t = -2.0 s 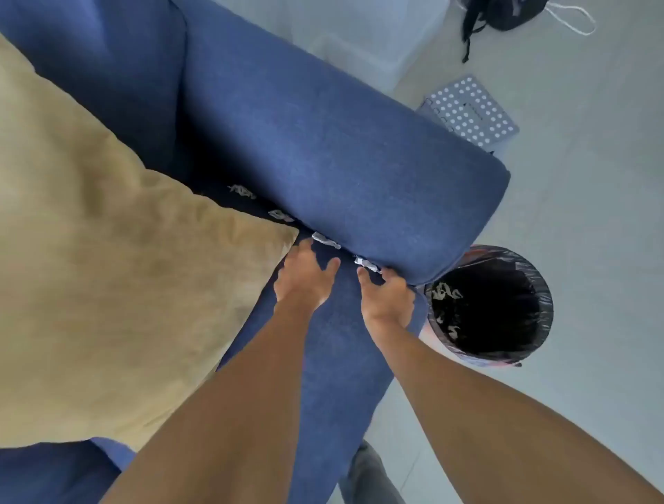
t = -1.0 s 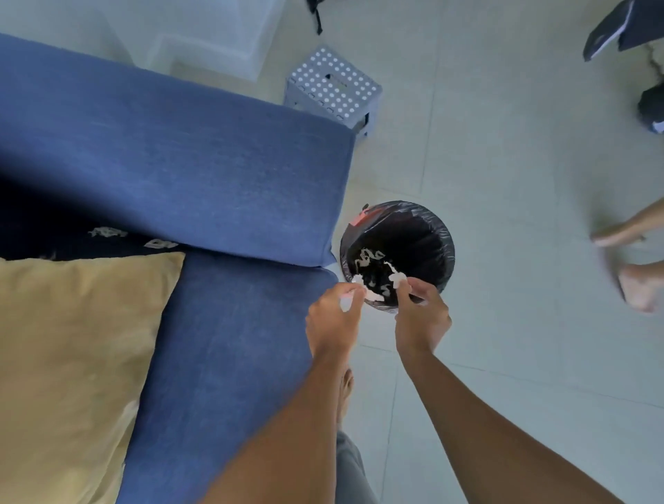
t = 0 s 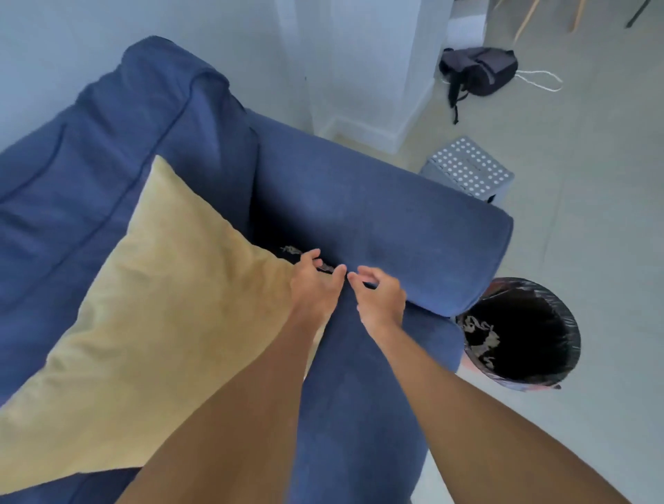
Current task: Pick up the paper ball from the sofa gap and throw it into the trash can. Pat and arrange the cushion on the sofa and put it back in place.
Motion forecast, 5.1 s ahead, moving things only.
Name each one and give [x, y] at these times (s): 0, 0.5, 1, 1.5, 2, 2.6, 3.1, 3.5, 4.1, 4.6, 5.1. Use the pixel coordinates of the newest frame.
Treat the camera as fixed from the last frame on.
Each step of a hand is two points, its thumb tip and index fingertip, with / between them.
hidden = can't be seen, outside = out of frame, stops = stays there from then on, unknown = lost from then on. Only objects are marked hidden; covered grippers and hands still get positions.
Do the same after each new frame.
yellow cushion: [161, 338] [161, 338] [161, 338] [161, 338] [161, 338] [161, 338] [161, 338] [161, 338] [154, 387] outside outside
crumpled white paper ball: [326, 268] [326, 268] [324, 263] [427, 303] [577, 340] hidden hidden hidden hidden hidden hidden
crumpled white paper ball: [292, 250] [292, 250] [295, 249] [390, 286] [548, 346] hidden hidden hidden hidden hidden hidden
left hand: [342, 265]/[317, 251] [298, 257]/[283, 251] [291, 249]/[291, 250] [389, 284]/[387, 285] [546, 345]/[534, 342] [508, 320]/[492, 315] [359, 318]/[343, 320] [105, 460]/[96, 470] [69, 479]/[81, 465] outside outside
right hand: [349, 269]/[354, 268] [325, 264]/[335, 269] [328, 268]/[328, 268] [436, 312]/[436, 309] [587, 354]/[588, 349] [541, 315]/[546, 304] [404, 271]/[396, 266] [261, 284]/[266, 248] [197, 317]/[204, 290] outside outside

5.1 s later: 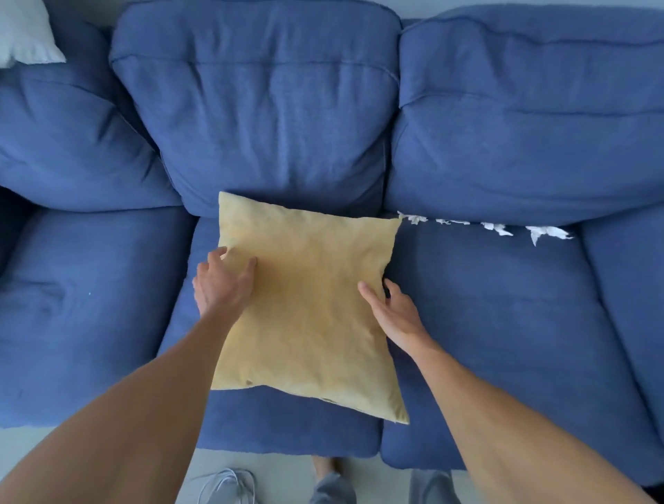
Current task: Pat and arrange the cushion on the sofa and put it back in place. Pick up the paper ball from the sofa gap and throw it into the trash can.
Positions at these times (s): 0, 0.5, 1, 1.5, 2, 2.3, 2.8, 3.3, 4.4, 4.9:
yellow cushion: [306, 303] [298, 280] stops
crumpled white paper ball: [546, 233] [546, 233] [546, 233] [548, 246] outside outside hidden hidden hidden hidden
crumpled white paper ball: [496, 229] [496, 229] [496, 229] [518, 231] outside outside hidden hidden hidden hidden
crumpled white paper ball: [451, 221] [451, 221] [451, 221] [451, 221] [451, 221] [451, 221] [451, 221] [451, 221] [450, 221] [523, 266]
crumpled white paper ball: [413, 218] [413, 218] [413, 218] [413, 218] [413, 218] [413, 218] [413, 218] [413, 218] [416, 219] [489, 255]
left hand: [252, 259]/[223, 251] [499, 238]/[473, 227] [520, 234]/[500, 231] [516, 233]/[514, 242] outside/[654, 379] outside outside [653, 389]/[631, 374] [417, 215]/[409, 217] [488, 252]/[476, 252]
right hand: [362, 278]/[381, 277] [559, 251]/[569, 247] [546, 238]/[560, 232] [556, 250]/[556, 249] outside outside outside outside [450, 218]/[455, 221] [520, 268]/[520, 271]

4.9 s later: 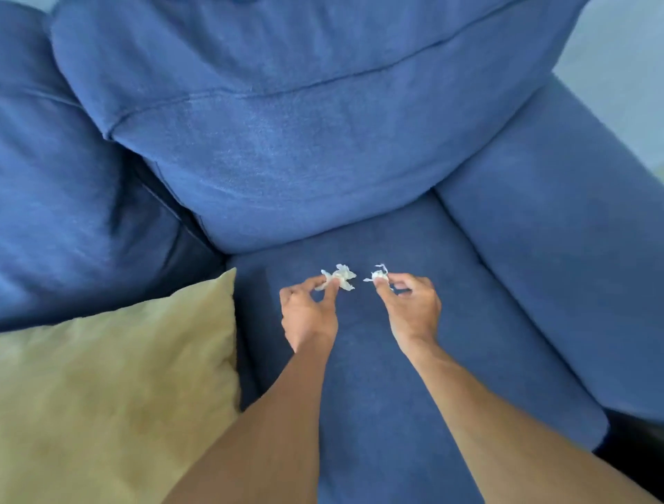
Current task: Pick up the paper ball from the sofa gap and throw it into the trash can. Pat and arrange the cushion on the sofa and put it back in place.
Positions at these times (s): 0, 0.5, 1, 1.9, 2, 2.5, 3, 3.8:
yellow cushion: [109, 400] [109, 400] [109, 400] [109, 400] [109, 400] [175, 415] [205, 363] [355, 238]
crumpled white paper ball: [379, 274] outside hidden hidden hidden hidden hidden hidden
crumpled white paper ball: [339, 276] outside outside hidden hidden hidden hidden hidden
left hand: [334, 275]/[326, 276] outside outside [250, 390]/[216, 360] [109, 425]/[86, 396] outside outside [317, 305]/[276, 270]
right hand: [377, 278]/[379, 281] outside outside [359, 430]/[373, 391] [265, 441]/[295, 399] [125, 397]/[193, 386] [178, 401]/[243, 346] [472, 227]/[477, 185]

